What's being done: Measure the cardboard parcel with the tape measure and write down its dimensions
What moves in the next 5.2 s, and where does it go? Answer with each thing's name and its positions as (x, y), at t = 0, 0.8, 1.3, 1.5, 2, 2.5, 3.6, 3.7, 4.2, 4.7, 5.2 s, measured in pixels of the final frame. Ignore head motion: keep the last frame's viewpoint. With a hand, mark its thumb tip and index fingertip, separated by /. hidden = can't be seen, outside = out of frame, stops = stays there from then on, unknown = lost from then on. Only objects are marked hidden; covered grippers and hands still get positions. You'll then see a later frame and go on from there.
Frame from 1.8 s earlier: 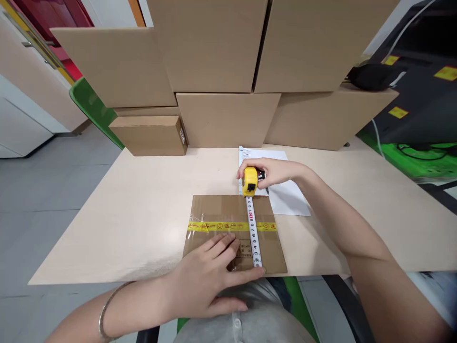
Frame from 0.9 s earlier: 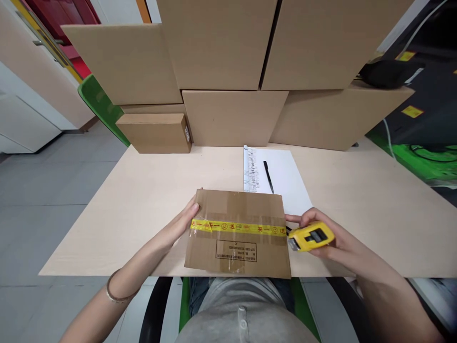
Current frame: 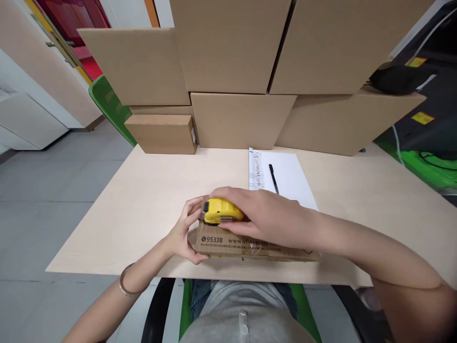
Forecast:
yellow tape measure: (223, 211) (341, 216) (213, 205) (296, 159) (266, 217) stops
black pen: (273, 178) (273, 178) (273, 178) (273, 178) (273, 178) (269, 171) (289, 181) (289, 180) (288, 179) (286, 175) (268, 176)
left hand: (208, 262)/(199, 213) (207, 256)/(207, 216) (207, 256)/(199, 200) (201, 210)/(206, 194) (210, 203)/(215, 198) (210, 202)/(214, 204) (211, 205)/(216, 206) (212, 205)/(216, 206) (212, 204)/(216, 206) (211, 205)/(215, 206) (210, 206)/(216, 200)
right hand: (221, 227)/(208, 204) (331, 229)/(320, 205) (215, 215)/(207, 189) (279, 169)/(289, 141) (261, 211)/(264, 204) (269, 182)/(270, 179) (261, 188)/(260, 188) (261, 188)/(260, 188) (260, 188)/(260, 188) (261, 187)/(260, 185) (278, 178)/(282, 190)

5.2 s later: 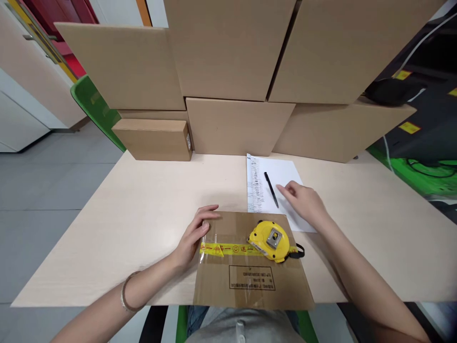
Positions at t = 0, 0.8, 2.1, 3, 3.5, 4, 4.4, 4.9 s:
cardboard parcel with yellow tape: (250, 257) (250, 260) (249, 257) (255, 262) (255, 262) (255, 262) (253, 260) (264, 242)
yellow tape measure: (271, 239) (214, 227) (224, 233) (279, 224) (268, 197) (312, 316) (334, 253) (328, 225)
left hand: (209, 222)/(215, 216) (195, 214)/(215, 220) (193, 215)/(217, 220) outside/(293, 311) outside/(295, 310) (244, 307)/(247, 256) (209, 223)/(214, 208) (218, 278)/(206, 213)
right hand: (278, 189)/(283, 200) (214, 241)/(211, 216) (227, 239)/(213, 225) (284, 227)/(266, 223) (274, 199)/(258, 194) (317, 317)/(299, 298) (326, 261)/(314, 244) (320, 239)/(316, 207)

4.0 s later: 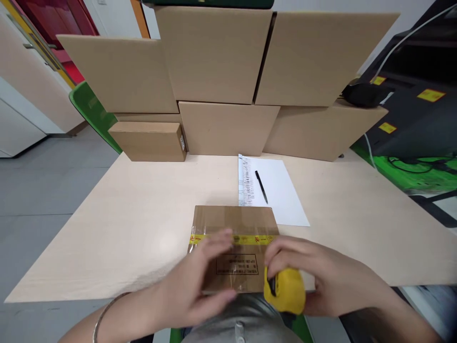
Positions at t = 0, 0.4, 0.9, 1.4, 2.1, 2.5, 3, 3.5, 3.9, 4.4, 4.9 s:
cardboard parcel with yellow tape: (236, 246) (238, 247) (247, 230) (244, 235) (246, 229) (247, 236) (233, 247) (234, 237) (234, 237) (238, 243) (239, 244)
yellow tape measure: (285, 289) (309, 237) (294, 205) (219, 214) (327, 214) (206, 219) (257, 214) (249, 216) stops
black pen: (261, 187) (261, 187) (261, 187) (261, 187) (261, 187) (261, 187) (261, 187) (261, 187) (266, 170) (280, 185) (276, 186)
left hand: (226, 286)/(228, 240) (198, 216)/(205, 203) (206, 265)/(193, 205) (203, 270)/(203, 221) (204, 263)/(205, 221) (204, 265)/(187, 201) (197, 209)/(203, 207) (201, 205)/(205, 205) (201, 205)/(204, 207) (203, 210)/(207, 210) (203, 211)/(208, 212)
right hand: (293, 293)/(275, 275) (304, 245)/(295, 232) (291, 220)/(289, 194) (223, 228)/(213, 208) (320, 226)/(314, 211) (212, 229)/(206, 214) (254, 216)/(254, 196) (263, 186)/(265, 195) (258, 185)/(259, 186) (252, 191)/(256, 194) (251, 193)/(249, 191)

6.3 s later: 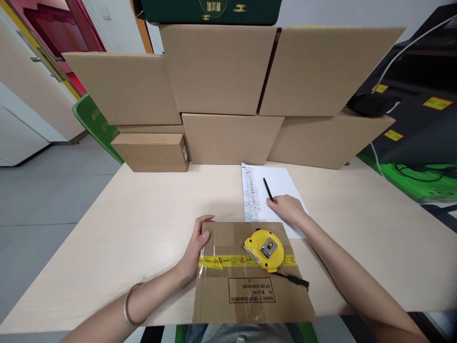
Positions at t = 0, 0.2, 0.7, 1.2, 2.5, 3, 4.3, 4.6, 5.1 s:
cardboard parcel with yellow tape: (250, 269) (250, 266) (250, 268) hidden (250, 266) (250, 269) (250, 269) (250, 269) (255, 254)
yellow tape measure: (265, 249) (265, 249) (255, 254) (212, 248) (212, 244) (309, 338) (280, 262) (326, 262) (373, 262)
left hand: (208, 229)/(211, 219) (208, 230)/(213, 224) (192, 227)/(214, 234) unknown
right hand: (266, 199)/(268, 199) (271, 195)/(274, 204) (248, 261)/(253, 232) (212, 258)/(202, 235) (216, 253)/(205, 237) (327, 342)/(298, 335) (293, 272)/(272, 263) (323, 286)/(309, 261) (372, 273)/(350, 250)

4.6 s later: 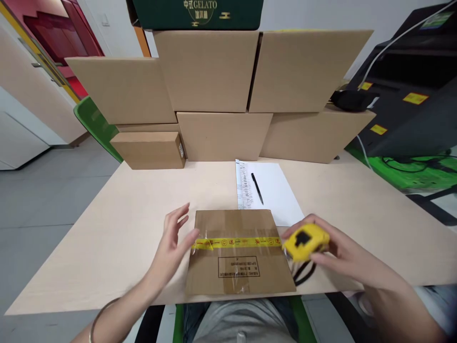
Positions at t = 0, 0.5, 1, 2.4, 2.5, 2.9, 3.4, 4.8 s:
cardboard parcel with yellow tape: (238, 250) (243, 236) (244, 234) (238, 236) (236, 247) (235, 245) (235, 245) (238, 256)
yellow tape measure: (306, 241) (346, 239) (198, 215) (216, 194) (260, 172) (246, 227) (247, 221) (247, 221)
black pen: (257, 189) (257, 189) (257, 189) (257, 189) (257, 189) (257, 189) (257, 189) (277, 191)
left hand: (195, 231)/(194, 211) (199, 246)/(199, 208) (205, 261)/(181, 206) (196, 249)/(194, 205) (188, 228)/(195, 204) (196, 214)/(200, 210) (199, 213)/(204, 212) (201, 218)/(206, 217)
right hand: (302, 260)/(291, 240) (341, 244)/(325, 228) (201, 227)/(196, 204) (223, 208)/(223, 183) (251, 191)/(264, 159) (247, 225)/(248, 212) (263, 189)/(266, 199) (252, 199)/(250, 198)

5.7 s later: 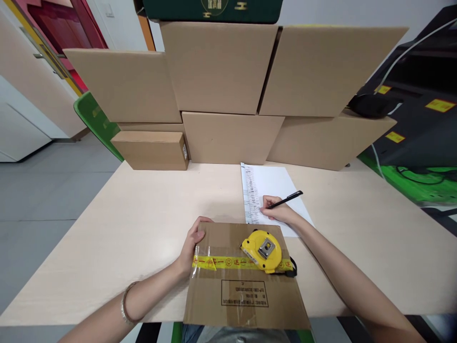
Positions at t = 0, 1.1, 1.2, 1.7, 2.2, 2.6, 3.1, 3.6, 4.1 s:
yellow tape measure: (263, 250) (263, 250) (263, 250) (257, 252) (197, 250) (305, 241) (313, 247) (200, 253) outside
black pen: (284, 200) (271, 194) (270, 193) (270, 200) stops
left hand: (206, 230)/(210, 227) (206, 230)/(210, 226) (206, 229)/(210, 223) (192, 228)/(208, 229) (195, 228)/(204, 231) (200, 239)/(206, 229) (202, 238)/(207, 229) (190, 224)/(203, 228) outside/(262, 320)
right hand: (256, 207)/(254, 204) (268, 202)/(273, 203) (270, 200)/(277, 205) (255, 260)/(261, 236) (202, 255)/(192, 229) (294, 247)/(293, 230) (296, 252)/(295, 234) (205, 252)/(197, 232) (306, 334)/(277, 326)

